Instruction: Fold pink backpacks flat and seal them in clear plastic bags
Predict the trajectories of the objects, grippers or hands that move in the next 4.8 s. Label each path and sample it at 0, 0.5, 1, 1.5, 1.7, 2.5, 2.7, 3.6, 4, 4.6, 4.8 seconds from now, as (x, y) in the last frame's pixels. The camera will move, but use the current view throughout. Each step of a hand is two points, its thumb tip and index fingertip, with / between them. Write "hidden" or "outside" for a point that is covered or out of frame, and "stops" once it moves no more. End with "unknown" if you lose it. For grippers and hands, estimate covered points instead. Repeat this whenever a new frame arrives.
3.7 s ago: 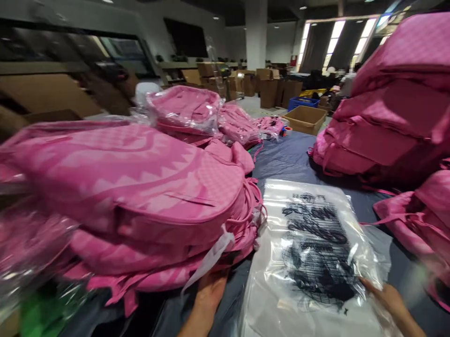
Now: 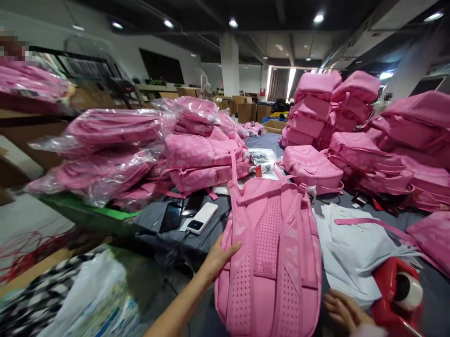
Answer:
pink backpack: (269, 257) (269, 247) (270, 236) (266, 225) (266, 229) (271, 231) (272, 227) (275, 227) (272, 229) (269, 228) (266, 232)
left hand: (240, 240)/(234, 232) (226, 210)/(225, 209) (236, 181)/(233, 182) (232, 173)/(231, 182) (242, 171)/(243, 181) (278, 194)/(278, 187) (292, 200)/(291, 194) (302, 197)/(307, 190) unknown

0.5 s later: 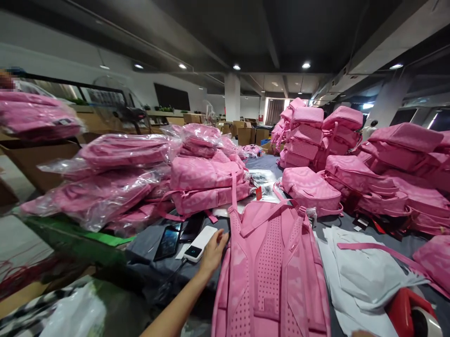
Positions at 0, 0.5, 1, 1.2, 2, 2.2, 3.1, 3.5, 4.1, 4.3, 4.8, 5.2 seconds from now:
pink backpack: (273, 276) (273, 262) (269, 250) (269, 254) (273, 257) (275, 252) (278, 252) (275, 254) (272, 253) (269, 258) (273, 282) (271, 286)
left hand: (228, 233)/(226, 232) (238, 202)/(235, 204) (235, 195)/(234, 204) (245, 193)/(246, 202) (280, 216)/(279, 208) (294, 222)/(293, 215) (304, 219)/(308, 212) unknown

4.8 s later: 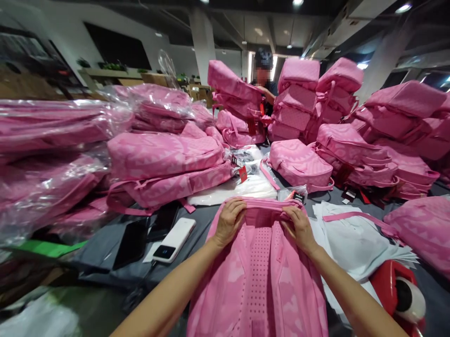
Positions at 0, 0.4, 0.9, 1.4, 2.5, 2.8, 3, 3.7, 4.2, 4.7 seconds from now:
pink backpack: (260, 276) (259, 271) (258, 257) (263, 252) (265, 253) (263, 248) (265, 258) (260, 261) (262, 265) (259, 276)
left hand: (244, 211)/(247, 208) (247, 208)/(247, 212) (247, 205)/(251, 202) (277, 228)/(271, 208) (273, 227)/(272, 210) (274, 224)/(273, 207) (273, 220)/(272, 206) outside/(260, 331) (261, 265)/(262, 244) (265, 286)/(263, 253)
right hand: (282, 219)/(279, 210) (275, 215)/(275, 213) (272, 206)/(273, 203) (274, 205)/(274, 202) (256, 198)/(256, 192) unknown

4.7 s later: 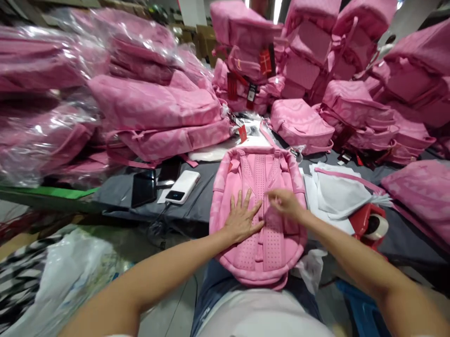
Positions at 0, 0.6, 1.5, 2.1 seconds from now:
pink backpack: (259, 215) (261, 219) (261, 182) (264, 189)
left hand: (264, 223)/(262, 201) (273, 195)/(269, 173) (269, 189)/(268, 175) (269, 186)/(265, 174)
right hand: (270, 200)/(262, 197) (272, 192)/(269, 181) unknown

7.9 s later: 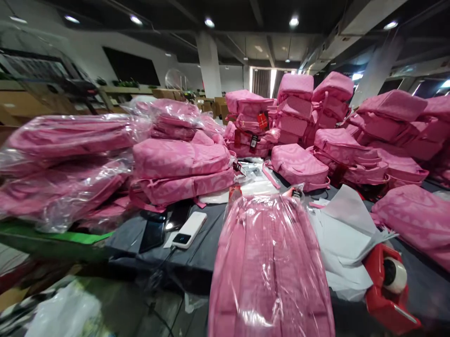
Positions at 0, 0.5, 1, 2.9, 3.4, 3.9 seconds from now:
clear plastic bag: hidden (269, 222) (260, 230) (263, 221) (270, 229) (270, 229)

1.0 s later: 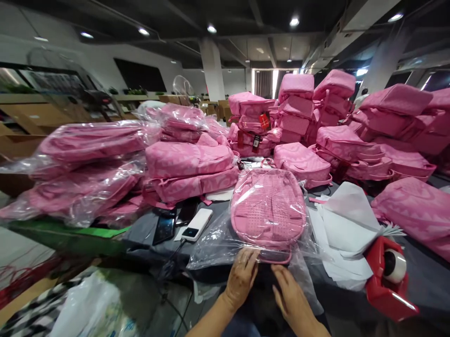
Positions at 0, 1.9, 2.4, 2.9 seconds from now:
clear plastic bag: (262, 223) (265, 215) (272, 223) (272, 223)
left hand: (254, 267)/(262, 252) (262, 250)/(255, 246) unknown
right hand: (278, 291)/(269, 273) (270, 263)/(275, 241) unknown

